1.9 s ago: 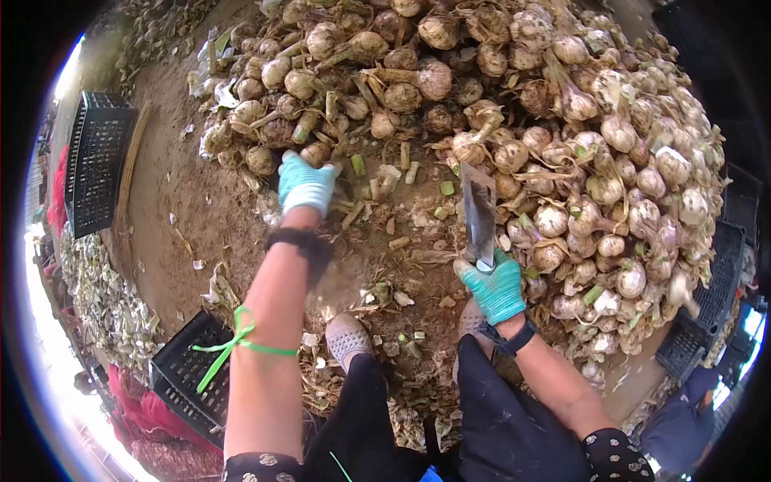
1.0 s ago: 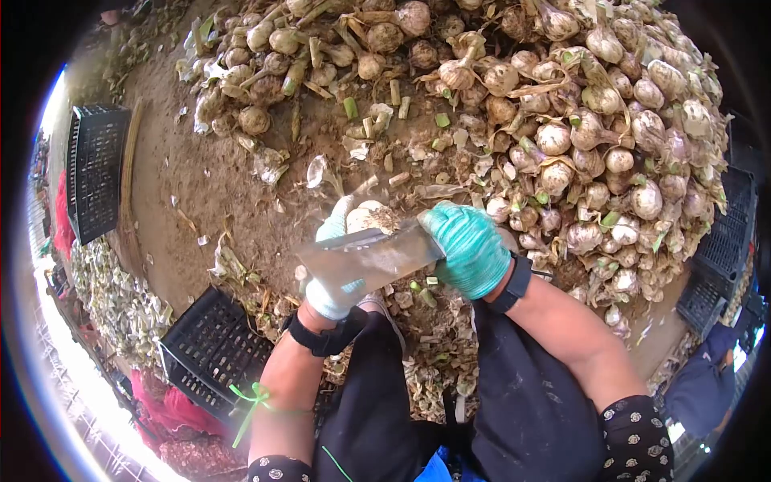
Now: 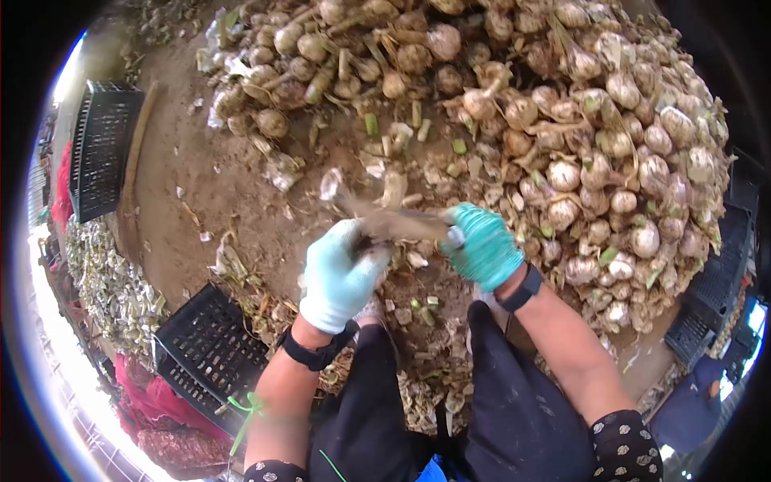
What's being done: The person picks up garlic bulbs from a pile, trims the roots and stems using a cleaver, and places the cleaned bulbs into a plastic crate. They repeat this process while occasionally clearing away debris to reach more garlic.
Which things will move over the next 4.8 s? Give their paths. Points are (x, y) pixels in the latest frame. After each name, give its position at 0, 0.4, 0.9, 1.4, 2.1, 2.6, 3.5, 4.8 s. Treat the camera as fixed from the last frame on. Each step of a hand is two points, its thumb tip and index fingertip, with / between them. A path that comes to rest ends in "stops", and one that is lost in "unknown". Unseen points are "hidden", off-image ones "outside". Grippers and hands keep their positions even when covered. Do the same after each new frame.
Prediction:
steel cleaver: (400, 224) (489, 156) (478, 159) (460, 196) (409, 246) (472, 193) (606, 257) (564, 272)
garlic bulb: (272, 123) (300, 152) (338, 191) (366, 201) (398, 287) (416, 270) hidden hidden
clump of garlic peel debris: hidden hidden hidden hidden hidden hidden (413, 220) (314, 348)
left hand: (380, 252)/(377, 227) (317, 133)/(297, 100) (349, 191)/(323, 191) (362, 221)/(362, 176) (369, 252)/(399, 254) (378, 258)/(375, 219) (462, 263)/(497, 235) (254, 248)/(225, 231)
right hand: (445, 235)/(441, 213) (474, 202)/(482, 194) (462, 208)/(467, 201) (458, 250)/(465, 238) (455, 260)/(455, 246) (438, 280)/(440, 259) (560, 274)/(559, 276) (522, 303)/(529, 300)

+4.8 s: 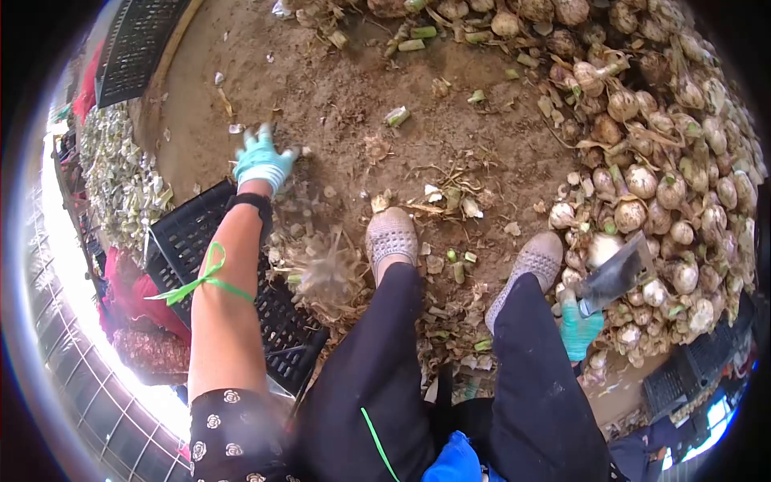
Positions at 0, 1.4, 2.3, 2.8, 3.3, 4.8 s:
steel cleaver: (614, 276) hidden (644, 437) (617, 430) (591, 430) (626, 411)
black plastic crate: (235, 295) (209, 279) (181, 177) stops
left hand: (292, 148)/(263, 124) (248, 326)/(248, 313) (358, 324)/(344, 293) (313, 330)/(305, 299) (449, 283)/(447, 256) (314, 385)/(320, 376)
right hand: (566, 292)/(572, 291) (485, 281)/(494, 278) (608, 430)/(607, 428) (587, 428)/(592, 424) (567, 434)/(569, 429) (620, 400)/(619, 391)

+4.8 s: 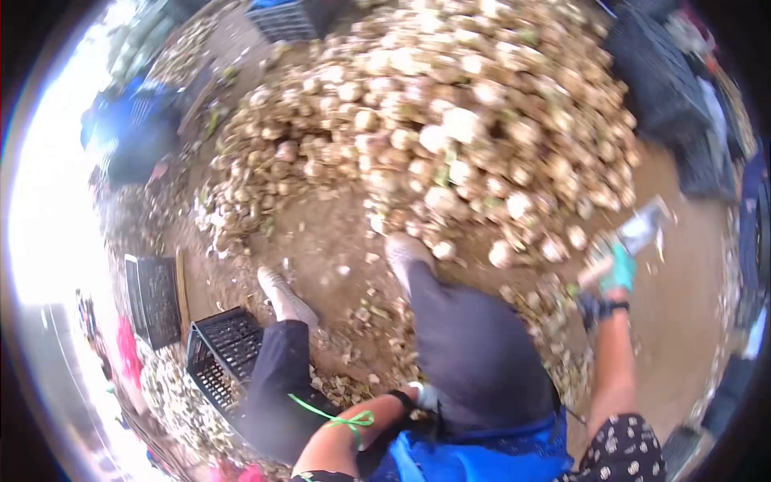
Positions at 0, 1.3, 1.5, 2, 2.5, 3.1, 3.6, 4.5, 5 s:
steel cleaver: (637, 231) (319, 21) (114, 54) (267, 126) (259, 138) (289, 135) (257, 159) (295, 163) (346, 156)
left hand: (335, 430)/(341, 425) (314, 290)/(316, 289) (181, 240)/(186, 233) (220, 230)/(215, 203) (279, 181)/(276, 155) (269, 236)/(257, 225) (268, 237)/(264, 234) (251, 225)/(240, 211) (300, 181)/(287, 158)
right hand: (612, 238)/(607, 235) (308, 103)/(323, 111) (157, 166)/(168, 152) (270, 161)/(283, 154) (273, 156)/(285, 152) (299, 153)/(307, 150) (268, 183)/(273, 174) (293, 194)/(304, 189) (332, 192)/(336, 191)

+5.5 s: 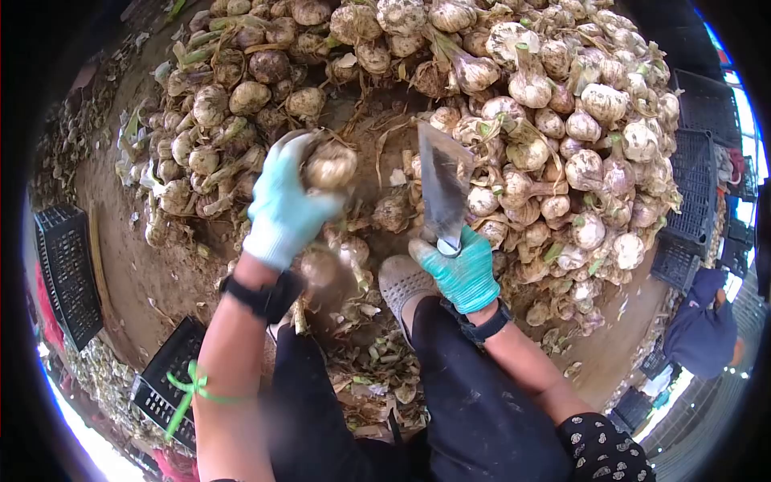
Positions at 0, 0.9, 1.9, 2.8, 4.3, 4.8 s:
steel cleaver: (443, 187) (276, 317) (313, 227) (313, 233) (261, 317) (288, 260)
garlic bulb: (329, 166) (248, 284) (295, 302) (258, 279) hidden hidden
garlic bulb: hidden (274, 189) (274, 189) (274, 189) (262, 255) (292, 235)
left hand: (334, 188)/(311, 134) (250, 296)/(262, 252) (324, 322)/(303, 269) (272, 280)/(266, 259) (273, 294)/(253, 233) (345, 329)/(337, 259)
right hand: (415, 245)/(425, 234) (328, 290)/(316, 274) (366, 253)/(366, 241) (361, 251)/(364, 236) (334, 295)/(307, 268) (361, 286)/(351, 248)

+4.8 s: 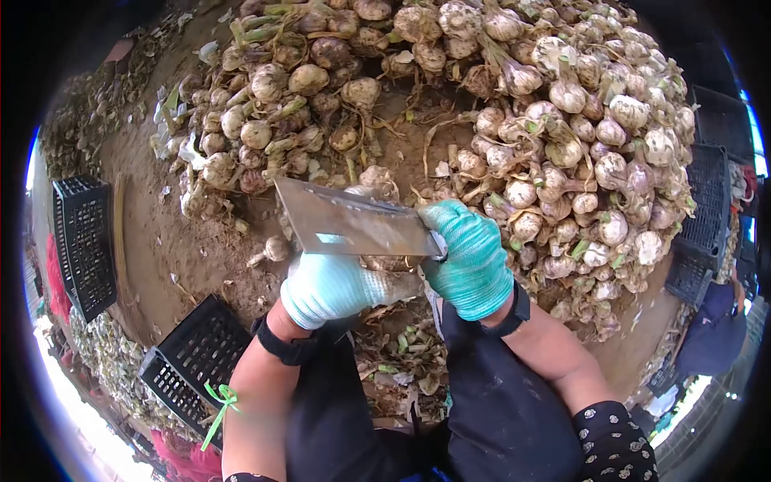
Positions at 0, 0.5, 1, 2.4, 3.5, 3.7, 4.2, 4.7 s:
steel cleaver: (355, 224) (338, 290) (350, 222) (481, 151) (405, 176) (502, 149) (485, 158) (346, 264)
garlic bulb: (365, 199) (367, 222) (343, 257) hidden hidden hidden hidden hidden
garlic bulb: hidden hidden hidden (357, 207) (335, 162) hidden hidden hidden
garlic bulb: hidden hidden hidden (378, 181) (378, 181) (378, 181) (382, 186) (368, 222)
left hand: (409, 291)/(408, 224) (375, 228)/(366, 188) (372, 254)/(363, 221) (363, 197)/(336, 189) (314, 202)/(319, 156) (370, 142)/(360, 135) (375, 208)/(375, 170) (363, 227)/(366, 192)
right hand: (422, 255)/(421, 216) (428, 271)/(417, 237) (409, 236)/(406, 210) (460, 209)/(468, 199) (404, 242)/(413, 236) (454, 207)/(459, 204) (454, 217)/(463, 213) (418, 259)/(416, 247)

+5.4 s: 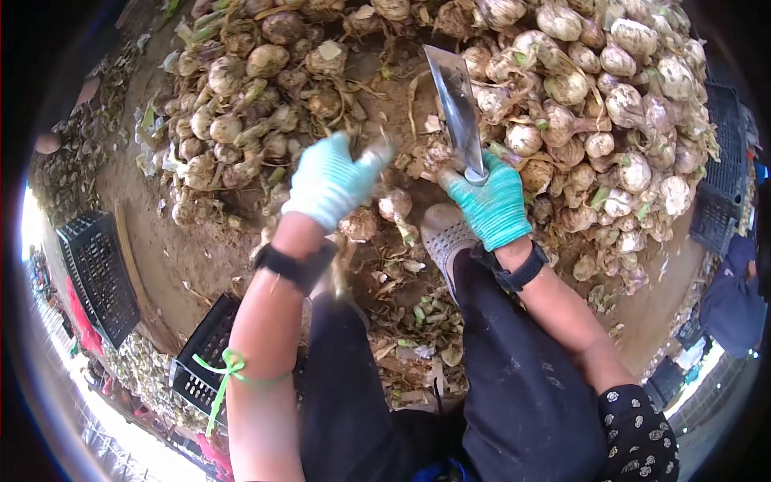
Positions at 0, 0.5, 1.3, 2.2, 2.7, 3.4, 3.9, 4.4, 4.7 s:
steel cleaver: (455, 111) (460, 119) (429, 128) (431, 165) (310, 289) (365, 128) (312, 205) (438, 108) (426, 117)
garlic bulb: (358, 224) (358, 224) (350, 224) (380, 281) (333, 214) (342, 225) (320, 243) (273, 211) hidden
left hand: (384, 153)/(354, 147) (353, 195)/(355, 149) (354, 248)/(329, 209) (355, 263)/(345, 211) (305, 221)/(304, 170) (378, 247)/(313, 169) (326, 247)/(322, 207) (269, 219)/(268, 177) (242, 227)/(223, 191)
right hand: (441, 177)/(457, 163) (447, 181)/(460, 172) (422, 192)/(438, 181) (415, 191)/(421, 171) (397, 251)/(385, 230) (355, 215)/(369, 202) (380, 218)/(371, 184) (439, 171)/(445, 161) (420, 187)/(438, 165)

